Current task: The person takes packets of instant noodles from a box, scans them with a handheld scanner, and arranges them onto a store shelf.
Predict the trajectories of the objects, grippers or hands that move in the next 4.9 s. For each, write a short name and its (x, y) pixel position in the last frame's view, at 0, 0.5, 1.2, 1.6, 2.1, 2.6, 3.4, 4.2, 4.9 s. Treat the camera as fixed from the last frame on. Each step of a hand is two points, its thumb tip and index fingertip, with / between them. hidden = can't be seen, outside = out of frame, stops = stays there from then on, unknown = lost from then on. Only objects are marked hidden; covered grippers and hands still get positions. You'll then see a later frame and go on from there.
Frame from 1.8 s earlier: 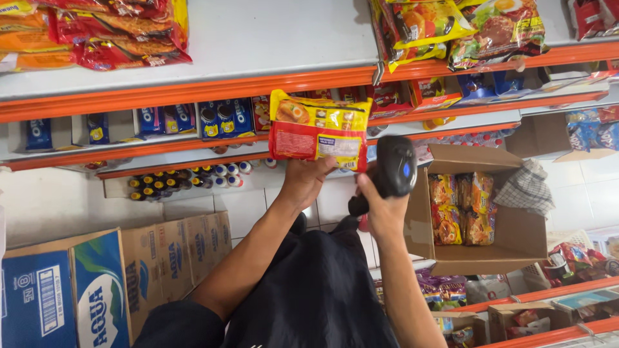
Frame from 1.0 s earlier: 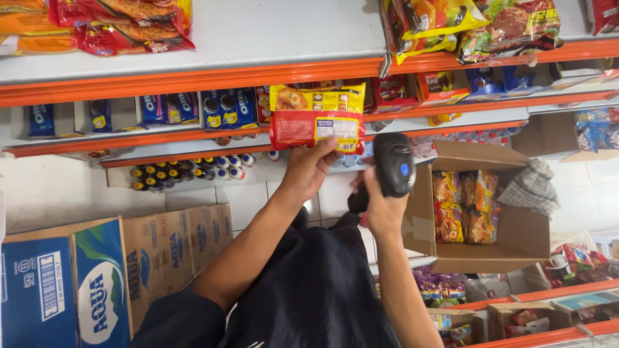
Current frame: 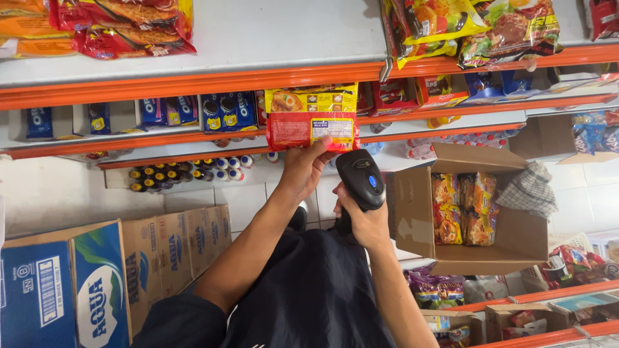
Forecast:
black handheld barcode scanner: (360, 181) (349, 187) (374, 130) (309, 48) (216, 59) outside (218, 53) (458, 216) (385, 213)
yellow and red noodle packet: (311, 117) (315, 120) (298, 132) (217, 98) (114, 24) outside outside hidden hidden
yellow and red noodle packet: hidden hidden hidden hidden hidden hidden hidden (428, 228) (388, 235)
left hand: (326, 140)/(328, 125) (323, 139)/(331, 125) (307, 152)/(303, 139) (207, 146)/(185, 95) (150, 80)/(79, 38) (131, 42)/(85, 15) (165, 63)/(142, 52) (407, 222)/(416, 207) (418, 212)/(419, 203)
right hand: (340, 190)/(340, 191) (328, 199)/(332, 206) (322, 155)/(346, 121) (270, 81)/(288, 43) (185, 72)/(183, 29) outside (220, 68)/outside (445, 217)/(446, 219) (387, 224)/(388, 212)

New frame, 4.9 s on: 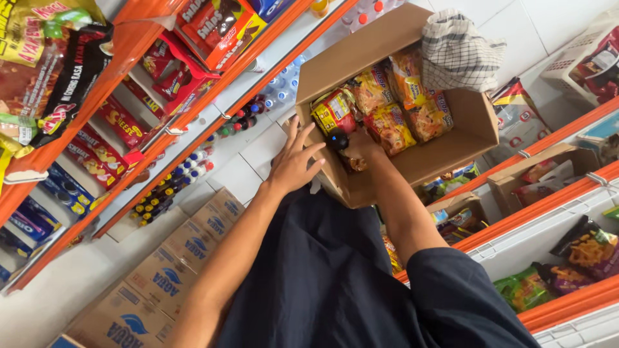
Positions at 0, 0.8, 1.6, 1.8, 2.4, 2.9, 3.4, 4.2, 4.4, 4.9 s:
black handheld barcode scanner: (338, 140) (355, 131) (427, 177) (415, 184) (329, 212) (175, 233) (54, 273) (52, 333) (36, 341) outside
yellow and red noodle packet: (354, 160) (359, 153) (340, 198) (330, 206) (220, 218) (95, 245) outside outside outside outside
left hand: (323, 162)/(323, 146) (322, 158)/(323, 144) (318, 214)/(317, 195) (306, 226)/(313, 227) (199, 229)/(161, 175) (116, 262)/(117, 222) (30, 313)/(10, 280) outside outside outside
right hand: (344, 153)/(342, 135) (366, 144)/(365, 129) (399, 180)/(401, 167) (374, 194)/(387, 179) (288, 225)/(308, 202) (158, 253)/(153, 229) (65, 295)/(51, 274) outside/(63, 341) outside/(44, 344) outside

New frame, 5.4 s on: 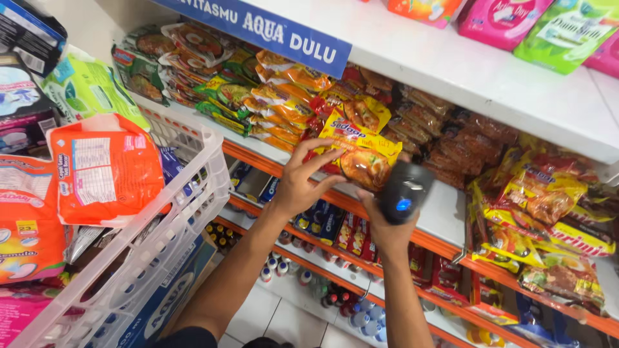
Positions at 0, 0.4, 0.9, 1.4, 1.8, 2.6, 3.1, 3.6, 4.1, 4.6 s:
black handheld barcode scanner: (403, 192) (391, 152) (367, 136) (370, 147) (426, 262) outside outside outside outside outside
yellow and red noodle packet: (356, 152) (362, 116) (352, 106) (358, 104) (366, 82) hidden hidden hidden hidden hidden
left hand: (343, 181)/(339, 150) (330, 139)/(326, 114) (325, 144)/(325, 123) (332, 145)/(331, 121) (399, 248)/(400, 241) outside outside outside outside outside
right hand: (367, 189)/(389, 178) (377, 158)/(388, 143) (361, 143)/(377, 120) (363, 152)/(381, 126) (413, 257)/(425, 242) outside outside outside outside outside

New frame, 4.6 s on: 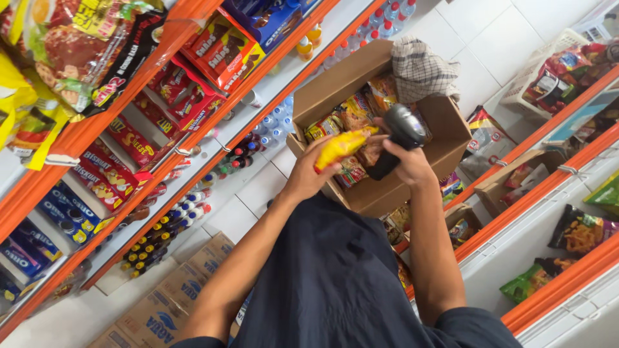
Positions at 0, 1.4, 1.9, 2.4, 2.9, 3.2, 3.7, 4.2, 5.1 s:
black handheld barcode scanner: (401, 131) (311, 133) (244, 149) (224, 203) (226, 201) (234, 182) (199, 152) (82, 77) outside
yellow and red noodle packet: (342, 148) (210, 158) (118, 194) (103, 200) (113, 195) (131, 212) (141, 206) (34, 176) outside
left hand: (337, 169)/(336, 142) (226, 178)/(227, 153) (153, 208)/(157, 184) (133, 219)/(137, 197) (133, 220)/(139, 194) (142, 238)/(116, 215) (124, 244)/(72, 251) outside outside
right hand: (381, 146)/(379, 124) (283, 162)/(290, 131) (226, 175)/(225, 159) (222, 229)/(217, 217) (225, 228)/(221, 213) (215, 216)/(213, 197) (193, 206)/(187, 157) (61, 133)/(57, 84) (8, 170)/(4, 141)

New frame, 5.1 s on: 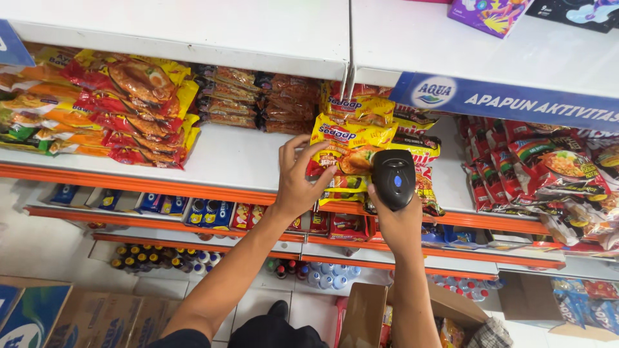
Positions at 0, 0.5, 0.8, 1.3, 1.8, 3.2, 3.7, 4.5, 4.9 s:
black handheld barcode scanner: (393, 179) (420, 278) (427, 347) (415, 327) (397, 330) (403, 332) outside (387, 298) (350, 280)
yellow and black noodle packet: hidden hidden hidden hidden outside outside (422, 336) (337, 266) (300, 248)
left hand: (334, 169)/(326, 143) (400, 265)/(406, 258) (395, 322)/(406, 306) (381, 329)/(387, 316) (384, 327)/(390, 315) (387, 326)/(397, 312) outside/(426, 328) (317, 272)/(322, 260) (280, 257)/(294, 257)
right hand: (370, 189)/(378, 181) (399, 277)/(407, 265) (414, 340)/(416, 338) (404, 330)/(405, 329) (388, 327)/(388, 323) (397, 346)/(400, 345) outside/(446, 342) (356, 299)/(370, 292) (315, 283)/(332, 274)

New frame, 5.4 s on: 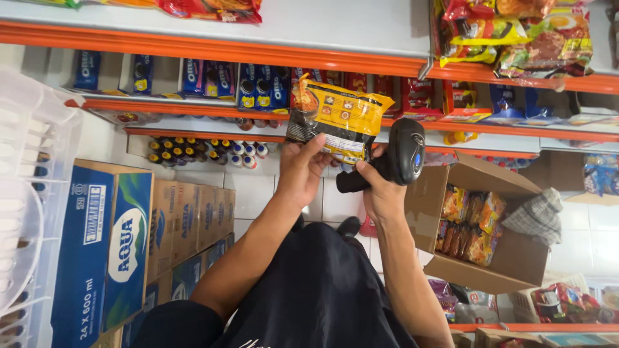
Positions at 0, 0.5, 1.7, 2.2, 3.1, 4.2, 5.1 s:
black handheld barcode scanner: (401, 154) (394, 149) (333, 182) (344, 182) (409, 91) (314, 34) (372, 126)
yellow and black noodle packet: (338, 119) (321, 116) (290, 116) (298, 116) (328, 81) outside outside
left hand: (321, 138)/(323, 127) (316, 139)/(317, 124) (289, 138)/(290, 125) (292, 139)/(304, 130) (310, 110)/(308, 74) (289, 41)/(284, 34) (344, 98)/(342, 93)
right hand: (358, 167)/(378, 152) (354, 160)/(371, 148) (312, 200)/(315, 200) (324, 198)/(324, 185) (363, 103)/(381, 88) (323, 53)/outside (374, 128)/(394, 90)

